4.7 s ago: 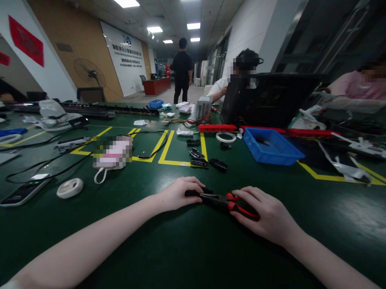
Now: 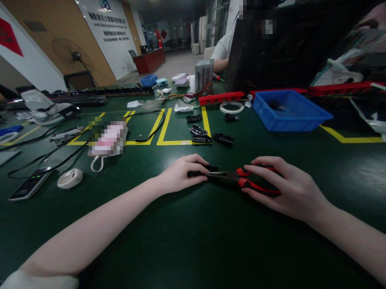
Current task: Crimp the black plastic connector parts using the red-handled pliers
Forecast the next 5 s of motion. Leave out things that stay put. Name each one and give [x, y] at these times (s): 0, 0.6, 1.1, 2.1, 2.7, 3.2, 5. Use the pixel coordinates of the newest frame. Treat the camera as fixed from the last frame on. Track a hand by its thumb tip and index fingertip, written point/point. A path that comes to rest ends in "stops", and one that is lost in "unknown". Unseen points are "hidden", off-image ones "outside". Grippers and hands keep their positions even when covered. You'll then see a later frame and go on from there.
red-and-black needle-nose pliers: [241, 178] [238, 179] [241, 179] [242, 178] [248, 179] [251, 175] [245, 179]
left hand: [205, 179]/[211, 176] [206, 179]/[210, 175] [206, 180]/[210, 175] [206, 179]/[209, 177] [207, 181]/[211, 177] [207, 179]/[214, 176] [207, 175]/[211, 166]
right hand: [248, 184]/[243, 167] [246, 186]/[240, 169] [249, 186]/[243, 171] [250, 186]/[245, 171] [257, 186]/[252, 168] [259, 181]/[256, 164] [253, 185]/[248, 170]

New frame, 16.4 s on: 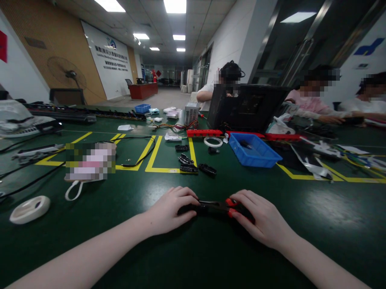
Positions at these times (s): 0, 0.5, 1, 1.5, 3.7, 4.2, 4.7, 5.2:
red-and-black needle-nose pliers: [230, 208] [232, 210] [232, 214] [235, 213] [237, 215] [231, 215] [229, 216] [231, 223]
black plastic connector part: [191, 209] [192, 217] [195, 215] [197, 208] [199, 208] [198, 211] [198, 214] [200, 220]
left hand: [194, 213]/[201, 208] [197, 226]/[201, 218] [194, 222]/[197, 220] [197, 219]/[200, 220] unknown
right hand: [233, 210]/[229, 201] [231, 219]/[231, 201] [231, 222]/[230, 203] [232, 220]/[233, 200] [235, 227]/[234, 207] [231, 222]/[228, 210] [228, 223]/[226, 208] [231, 230]/[227, 212]

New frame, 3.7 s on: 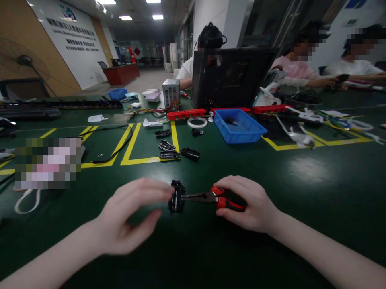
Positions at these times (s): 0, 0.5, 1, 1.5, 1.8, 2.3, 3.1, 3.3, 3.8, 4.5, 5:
red-and-black needle-nose pliers: [218, 197] [213, 197] [211, 199] [212, 207] [216, 208] [228, 214] [224, 222] [224, 221] [224, 220] [210, 210] [210, 210]
black plastic connector part: [177, 197] [178, 199] [178, 202] [175, 211] [178, 213] [183, 218] [179, 222] [179, 223] [180, 221] [182, 213] [183, 214]
right hand: [215, 210]/[214, 190] [212, 205]/[209, 193] [210, 206]/[208, 191] [212, 214]/[208, 195] [214, 215]/[211, 195] [230, 219]/[221, 196] [227, 229]/[216, 204] [228, 229]/[216, 206] [228, 227]/[217, 204] [211, 214]/[208, 201] [211, 214]/[207, 201]

